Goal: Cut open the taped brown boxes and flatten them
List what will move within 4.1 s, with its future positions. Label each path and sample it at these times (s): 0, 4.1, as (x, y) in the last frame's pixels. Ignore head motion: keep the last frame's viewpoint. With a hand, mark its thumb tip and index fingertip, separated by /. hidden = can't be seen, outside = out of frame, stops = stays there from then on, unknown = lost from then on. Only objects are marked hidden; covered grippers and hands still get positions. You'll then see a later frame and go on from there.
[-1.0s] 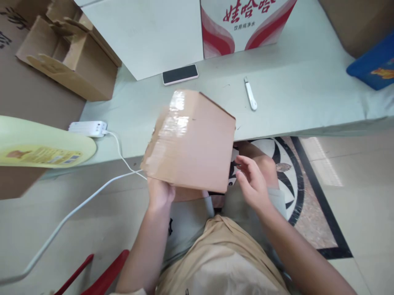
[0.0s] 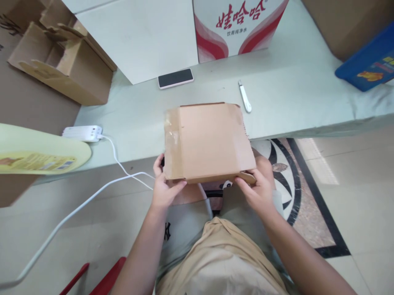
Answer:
brown cardboard box: (208, 143) outside
left hand: (186, 183)/(175, 175) (190, 130)/(190, 124)
right hand: (235, 177)/(238, 177) (274, 75)/(275, 75)

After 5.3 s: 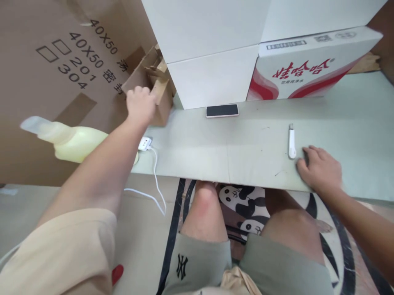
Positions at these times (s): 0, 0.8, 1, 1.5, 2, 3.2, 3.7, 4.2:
brown cardboard box: (154, 94) (248, 166) (264, 181) (276, 184) (247, 177) hidden hidden hidden
white utility knife: (292, 142) (292, 142) (292, 142) (292, 142) (292, 142) (291, 146) (272, 221) (270, 226)
left hand: (161, 99)/(165, 102) (282, 221)/(274, 228) (254, 174)/(257, 169) (232, 131)/(236, 129) (224, 152)/(220, 136) unknown
right hand: (300, 155)/(303, 150) (266, 192)/(245, 188) (276, 203)/(257, 191) (282, 202)/(305, 189) (280, 210)/(271, 185) (292, 157)/(292, 151) (271, 228)/(260, 209) (272, 237)/(261, 214)

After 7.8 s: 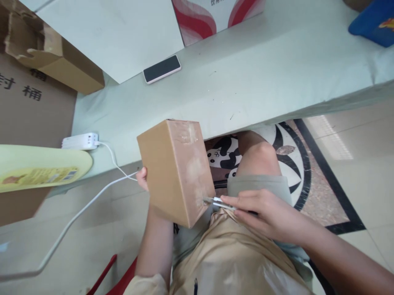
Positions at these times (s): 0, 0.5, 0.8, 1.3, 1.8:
brown cardboard box: (175, 170) (182, 166) (185, 164) (193, 158) (210, 168)
white utility knife: (223, 205) (253, 147) (244, 97) (218, 57) (218, 57)
right hand: (234, 211)/(213, 202) (256, 156)/(249, 148) (239, 114)/(238, 95) (231, 174)/(218, 147) (244, 166)/(234, 148)

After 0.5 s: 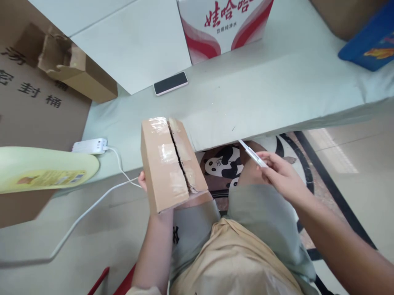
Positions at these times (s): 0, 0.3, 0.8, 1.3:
brown cardboard box: (186, 172) (190, 170) (197, 165) (213, 175)
white utility knife: (255, 156) (246, 110) (223, 76) (223, 76)
right hand: (257, 165)/(251, 157) (242, 125)/(240, 108) (234, 181)/(221, 155) (246, 175)/(236, 156)

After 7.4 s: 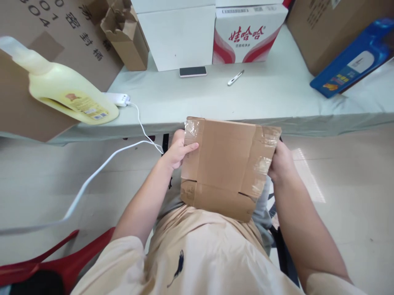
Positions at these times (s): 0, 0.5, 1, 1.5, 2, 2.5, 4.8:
brown cardboard box: (227, 168) (236, 126) (283, 80) (289, 17) stops
brown cardboard box: (127, 39) (127, 39) (127, 39) (127, 39) (127, 39) (125, 48) (199, 78)
left hand: (200, 148)/(199, 137) (205, 107)/(205, 111) (204, 88)/(207, 92) (194, 76)/(199, 87) (154, 86)/(159, 87) (149, 88)/(150, 85) (171, 65)/(170, 72)
right hand: (265, 136)/(257, 143) (266, 157)/(263, 153) (282, 107)/(289, 114) (279, 49)/(280, 52) (170, 73)/(168, 71) (129, 53)/(129, 51) (214, 85)/(234, 56)

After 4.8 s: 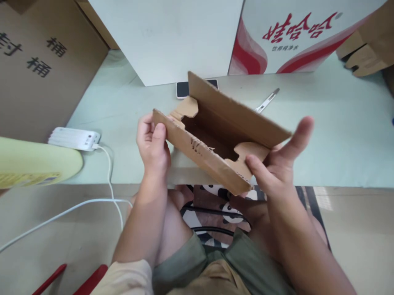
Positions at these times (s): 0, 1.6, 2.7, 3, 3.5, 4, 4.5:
brown cardboard box: (215, 138) (203, 130) (183, 119) (186, 124) (193, 135) stops
white utility knife: (267, 102) (267, 102) (252, 110) (255, 122) (266, 120) (264, 123) (250, 125)
left hand: (158, 119)/(159, 119) (164, 136)/(181, 136) (134, 124)/(165, 119) (143, 126)/(167, 123) (158, 129)/(179, 126) (159, 130)/(178, 126) (161, 130)/(182, 126)
right hand: (248, 157)/(313, 114) (241, 161)/(239, 122) (253, 120)/(254, 121) (259, 130)/(254, 129) (279, 149)/(273, 125) (278, 151)/(266, 127) (262, 155)/(249, 128)

